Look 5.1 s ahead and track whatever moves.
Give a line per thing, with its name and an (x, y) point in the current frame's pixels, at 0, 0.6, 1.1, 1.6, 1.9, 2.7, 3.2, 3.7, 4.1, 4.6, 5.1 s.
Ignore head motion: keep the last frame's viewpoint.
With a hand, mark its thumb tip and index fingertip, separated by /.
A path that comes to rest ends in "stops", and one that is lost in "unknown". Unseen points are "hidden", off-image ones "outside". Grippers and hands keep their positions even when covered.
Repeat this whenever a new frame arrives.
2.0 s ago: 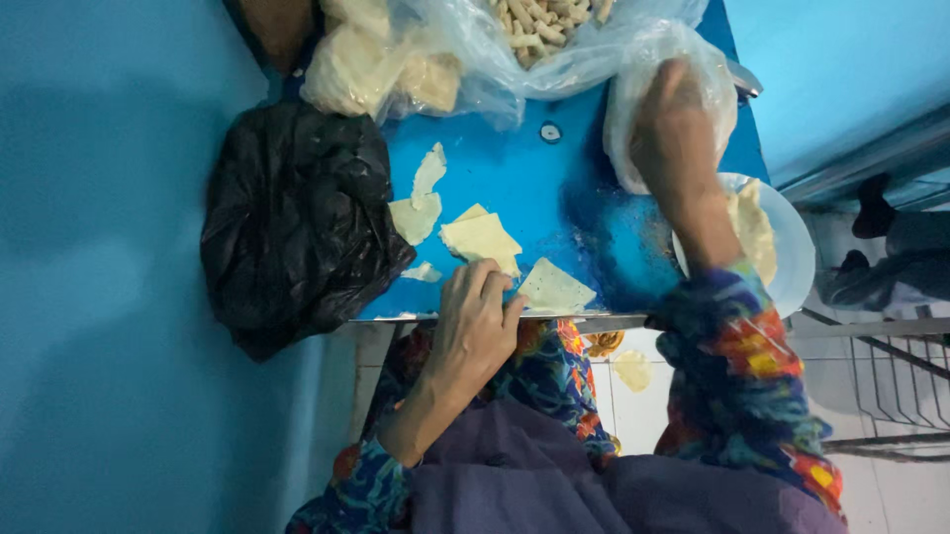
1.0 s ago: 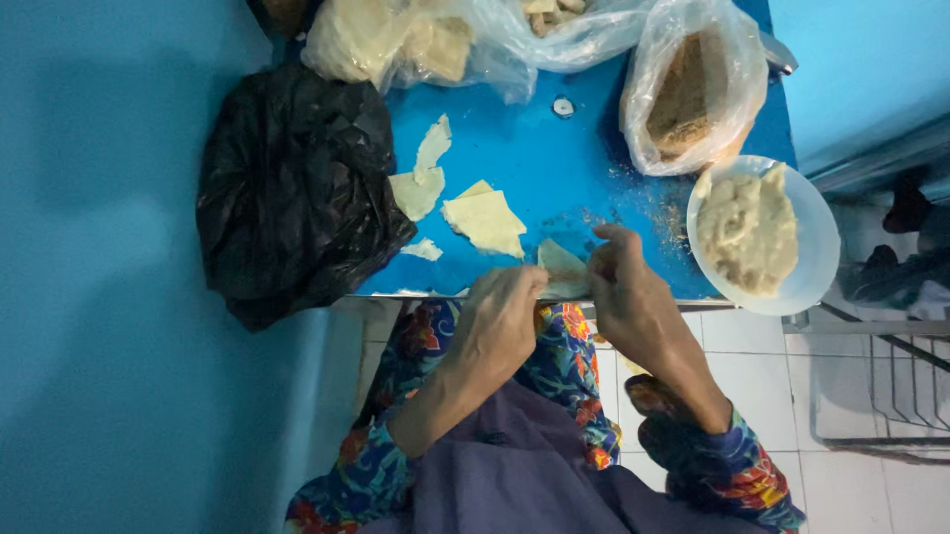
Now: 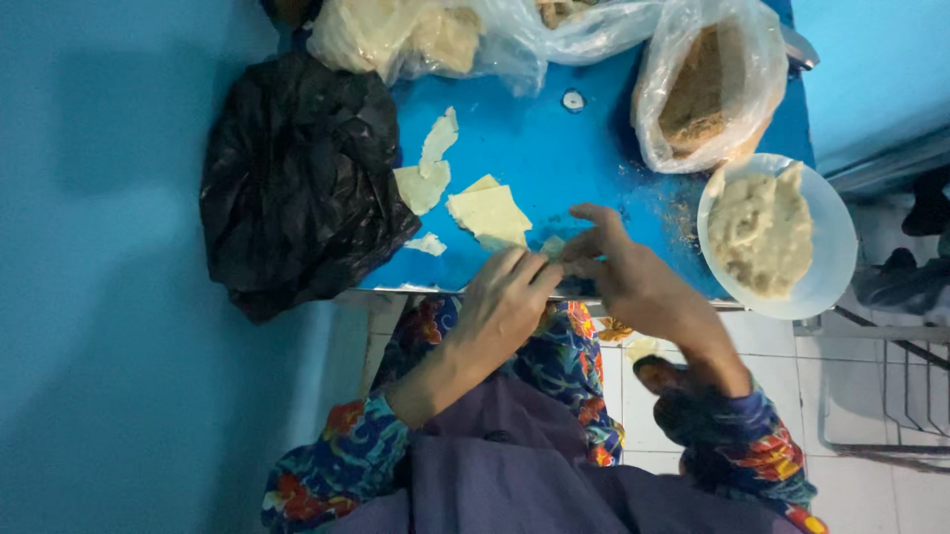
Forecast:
thin pale pastry wrapper: (558, 255) (561, 252) (560, 255) (549, 252) (553, 232) hidden hidden hidden hidden hidden hidden
thin pale pastry wrapper: hidden hidden hidden hidden hidden (488, 195) (635, 158) (573, 271) (573, 271) (561, 275) (573, 272)
left hand: (543, 290)/(554, 272) (546, 263)/(550, 255) (546, 262)/(545, 258) (534, 285)/(539, 254) (553, 257)/(541, 216) (477, 227)/(469, 193) (470, 220)/(471, 198) (544, 307)/(543, 286) stops
right hand: (581, 274)/(568, 211) (576, 275)/(577, 221) (573, 268)/(577, 188) (589, 287)/(564, 232) (582, 268)/(564, 204) (491, 227)/(495, 168) (654, 193)/(680, 135) (673, 307)/(678, 251) (742, 322)/(743, 288) (602, 276)/(561, 236) (715, 170)/(693, 142)

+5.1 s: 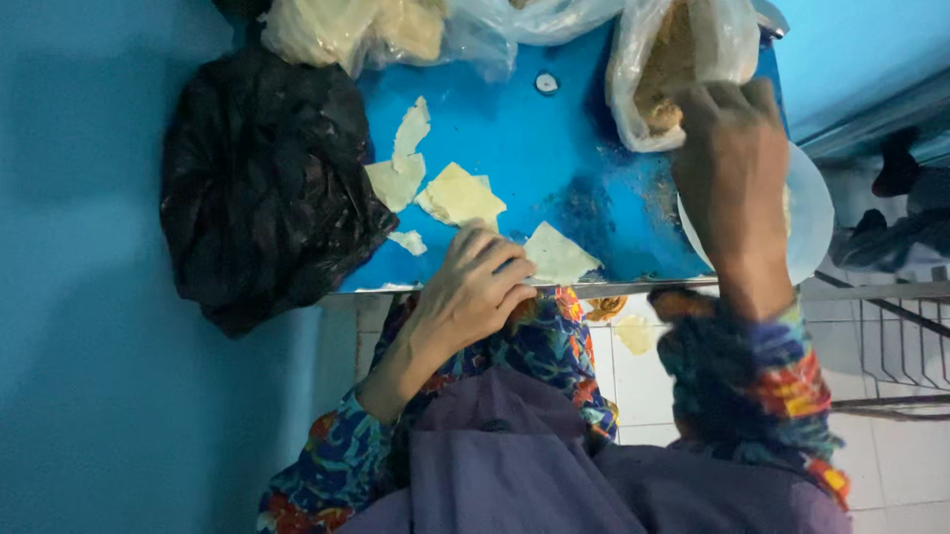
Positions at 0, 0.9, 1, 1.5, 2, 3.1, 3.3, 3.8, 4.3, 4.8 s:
thin pale pastry wrapper: (558, 257) (542, 248) (544, 250) (558, 256) (547, 245) (547, 234) (547, 233) hidden hidden hidden
left hand: (534, 292)/(529, 274) (527, 269)/(511, 261) (526, 266)/(513, 263) (543, 287)/(542, 263) (533, 274)/(541, 263) (534, 252)/(539, 238) (533, 257)/(534, 244) (547, 269)/(537, 226) (457, 227)/(445, 193) (442, 227)/(455, 216)
right hand: (693, 145)/(669, 118) (555, 275)/(538, 251) (572, 289)/(552, 254) (590, 263)/(591, 224) (570, 288)/(559, 230) (567, 255)/(564, 217) (569, 260)/(560, 219) (576, 285)/(558, 228) (612, 137)/(630, 71) (514, 232)/(490, 184)

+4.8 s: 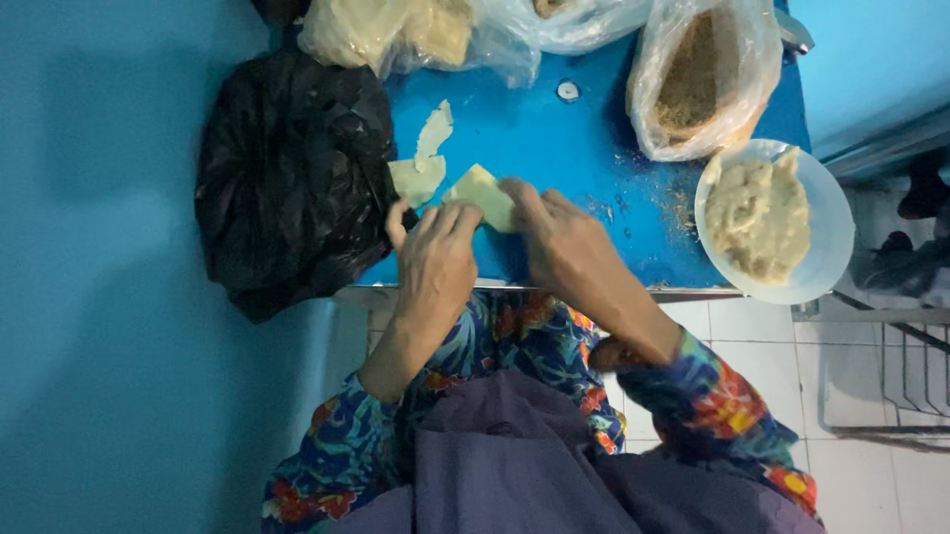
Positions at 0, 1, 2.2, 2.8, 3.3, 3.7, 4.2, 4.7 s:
thin pale pastry wrapper: (487, 199) (570, 266) (554, 269) (562, 265) stops
left hand: (459, 228)/(472, 217) (557, 296)/(565, 278) (543, 293)/(550, 277) (537, 293)/(545, 282) (539, 295)/(545, 283) (542, 296)/(545, 282) (543, 294)/(539, 285) (535, 278)/(522, 261)
right hand: (530, 235)/(508, 187) (715, 278)/(716, 251) (599, 281)/(552, 241) (603, 289)/(561, 254) (706, 285)/(709, 243) (730, 287)/(719, 272) (679, 118)/(683, 89) (686, 94)/(689, 44)

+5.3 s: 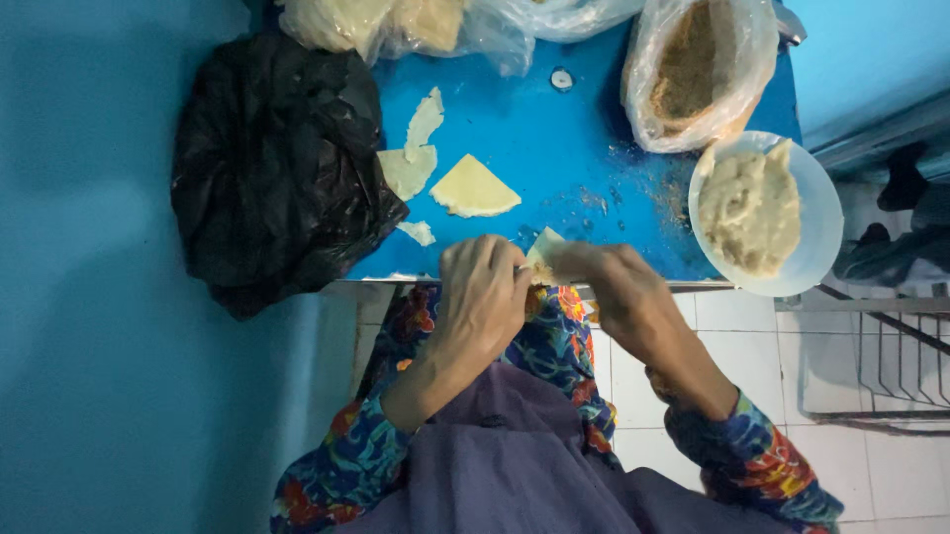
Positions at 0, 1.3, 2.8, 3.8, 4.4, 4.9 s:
small stack of pastry wrappers: (473, 190) (473, 190) (473, 190) (473, 190) (464, 181) (457, 181)
left hand: (531, 275)/(520, 264) (539, 290)/(546, 271) (540, 248)/(543, 240) (468, 210)/(460, 180) (454, 204)/(457, 192) (466, 215)/(472, 201)
right hand: (592, 282)/(569, 245) (590, 267)/(590, 219) (579, 245)/(568, 196) (576, 209)/(579, 136) (482, 196)/(475, 126) (492, 187)/(489, 126)

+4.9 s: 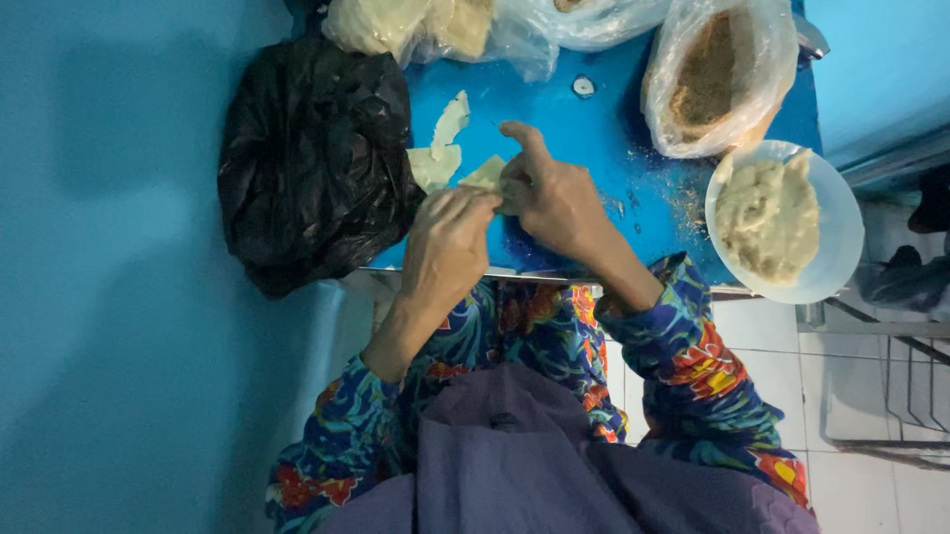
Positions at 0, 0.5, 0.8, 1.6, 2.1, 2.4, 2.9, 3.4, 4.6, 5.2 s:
thin pale pastry wrapper: (490, 184) (543, 217) (577, 238) (599, 220) (578, 253) (592, 248) (579, 235) (581, 243) stops
thin pale pastry wrapper: hidden hidden hidden hidden hidden (548, 247) (472, 201) stops
small stack of pastry wrappers: (479, 178) (503, 186) (515, 199) stops
left hand: (486, 214)/(492, 201) (500, 223)/(500, 204) (511, 241)/(524, 225) (559, 258)/(558, 244) (564, 261)/(565, 257) (548, 236)/(527, 224) (526, 249)/(548, 228) (545, 277)/(560, 259) (558, 282)/(555, 266) (550, 279)/(557, 264)
right hand: (512, 189)/(512, 130) (704, 185)/(746, 142) (602, 257)/(622, 183) (610, 247)/(650, 192) (596, 261)/(645, 204) (614, 247)/(643, 202) (581, 265)/(598, 196) (603, 275)/(614, 234) (639, 252)/(613, 228) (608, 262)/(577, 222)

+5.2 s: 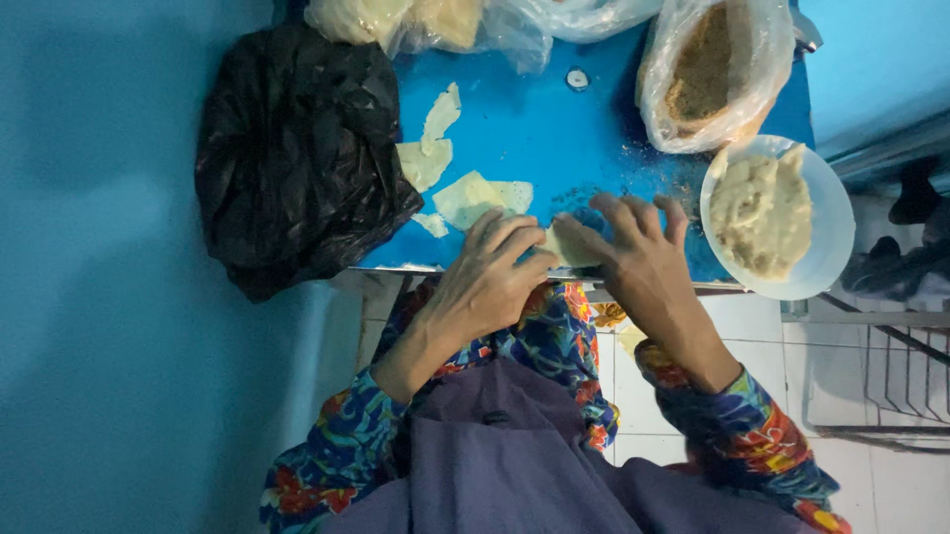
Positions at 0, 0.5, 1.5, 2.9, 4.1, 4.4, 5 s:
left hand: (541, 275)/(548, 261) (542, 274)/(549, 262) (541, 274)/(548, 260) (541, 276)/(550, 264) (541, 269)/(539, 255) (543, 253)/(530, 241) (538, 247)/(535, 245)
right hand: (598, 258)/(568, 219) (610, 251)/(569, 218) (614, 288)/(591, 242) (595, 250)/(566, 212) (670, 82)/(689, 21) (640, 149)/(662, 109) (608, 263)/(614, 225)

